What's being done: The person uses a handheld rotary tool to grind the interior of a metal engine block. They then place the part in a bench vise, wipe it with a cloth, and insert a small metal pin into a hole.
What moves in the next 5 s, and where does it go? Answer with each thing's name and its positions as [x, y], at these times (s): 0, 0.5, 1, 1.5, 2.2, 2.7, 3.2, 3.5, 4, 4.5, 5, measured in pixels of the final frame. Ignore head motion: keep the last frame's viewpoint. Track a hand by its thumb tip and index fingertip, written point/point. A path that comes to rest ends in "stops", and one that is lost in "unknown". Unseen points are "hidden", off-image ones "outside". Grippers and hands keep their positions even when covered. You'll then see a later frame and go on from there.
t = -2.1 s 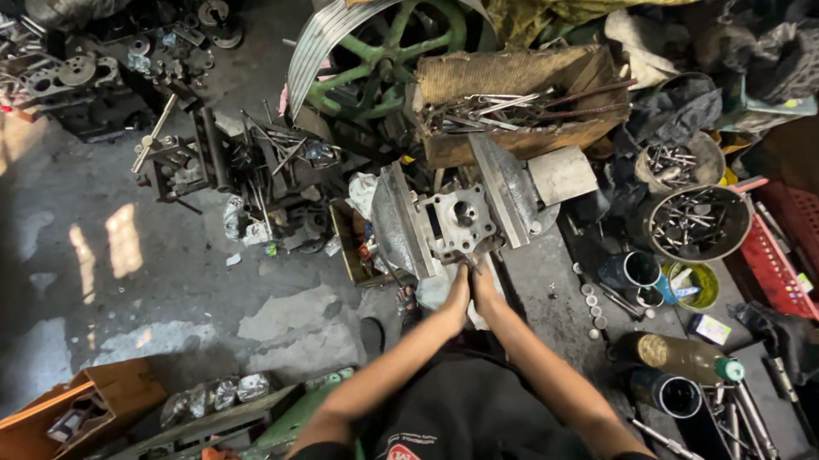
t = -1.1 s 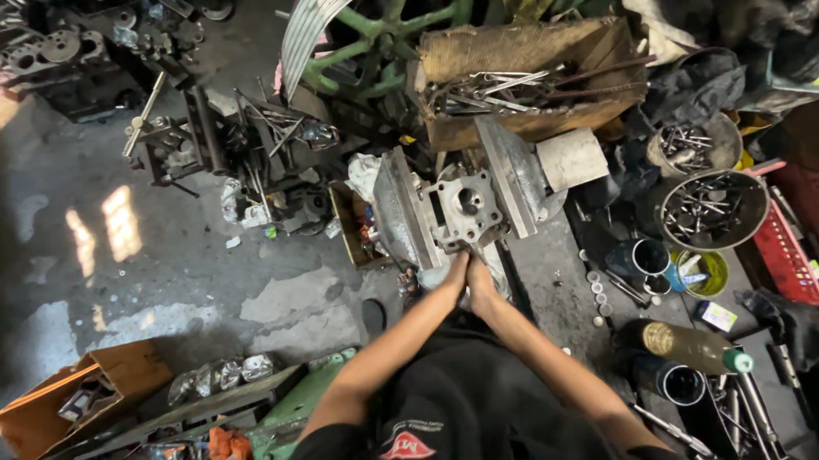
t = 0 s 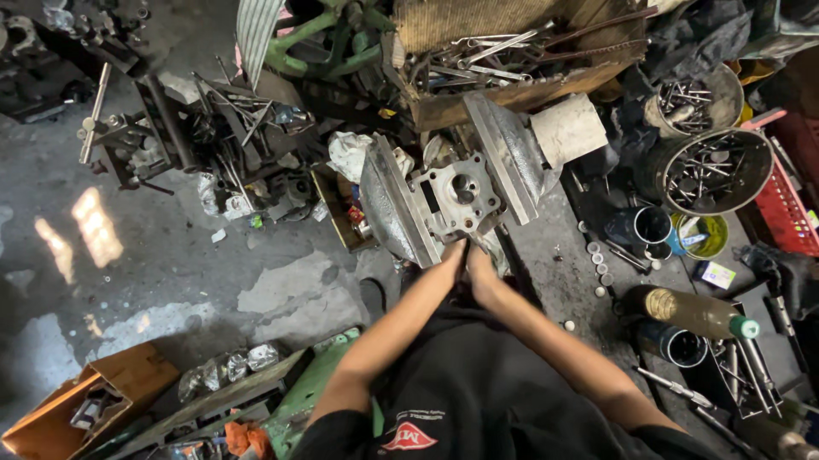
thin metal rod (valve stem): [467, 241] [464, 252] [453, 274] [460, 257] [441, 250] [453, 251] [452, 253] [462, 251] [464, 249] [461, 243] [457, 250]
left hand: [465, 221]/[476, 228] [469, 229]/[475, 236] [472, 278]/[473, 269] [473, 260]/[474, 265] [454, 264]/[451, 261] [466, 267]/[470, 261] [461, 275]/[462, 265] [474, 269]/[477, 262] [479, 262]/[484, 258] [479, 255]/[471, 247] [482, 248]/[478, 238]
right hand: [468, 207]/[449, 217] [468, 217]/[453, 211] [503, 255]/[504, 243] [542, 287]/[537, 277] [646, 366]/[654, 355] [659, 376]/[659, 361] [756, 377]/[700, 345] [693, 375]/[677, 347] [663, 380]/[670, 351] [685, 379]/[642, 305] [468, 249]/[469, 214]

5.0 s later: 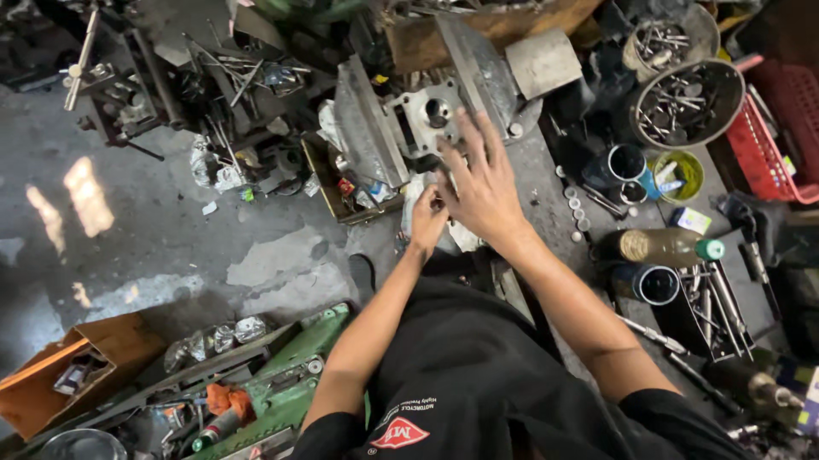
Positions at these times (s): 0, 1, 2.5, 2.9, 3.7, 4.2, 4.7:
thin metal rod (valve stem): [436, 194] [453, 200] [452, 184] [447, 177] stops
left hand: [461, 192]/[457, 182] [468, 196]/[461, 190] [461, 190]/[456, 177] [437, 166]/[458, 161] [437, 164]/[453, 168] [441, 166]/[454, 169] [437, 160]/[452, 166]
right hand: [442, 178]/[442, 138] [450, 167]/[446, 123] [462, 159]/[449, 161] [455, 139]/[433, 145] [429, 136]/[419, 139] [431, 142]/[421, 153] [432, 139]/[422, 145]

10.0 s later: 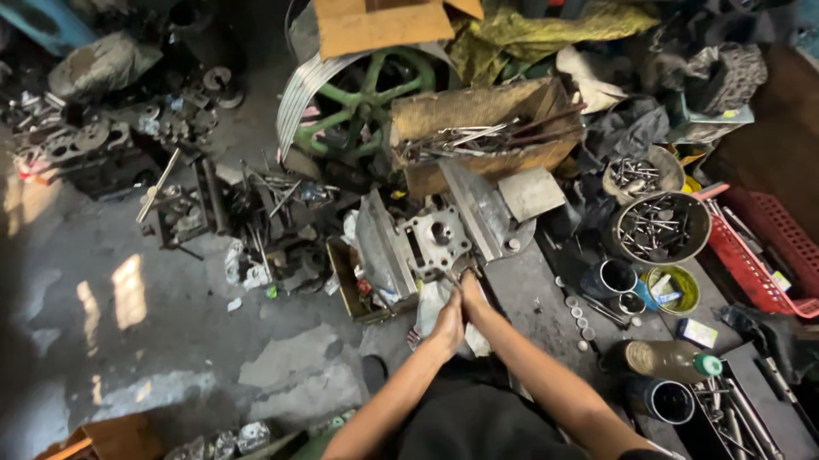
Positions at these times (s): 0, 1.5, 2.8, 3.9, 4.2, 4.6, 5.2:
thin metal rod (valve stem): [454, 280] [452, 291] [464, 304] [460, 287] [459, 288] [450, 281] [451, 279]
left hand: [456, 271]/[473, 271] [415, 351]/[425, 349] [426, 291]/[434, 297] [413, 328]/[426, 328] [418, 299]/[430, 290] [445, 256]/[464, 257] [446, 268]/[459, 269]
right hand: [459, 249]/[439, 257] [440, 290]/[434, 302] [452, 290]/[452, 273] [460, 296]/[448, 284] [465, 288]/[450, 269] [444, 249]/[422, 248] [442, 256]/[429, 262]

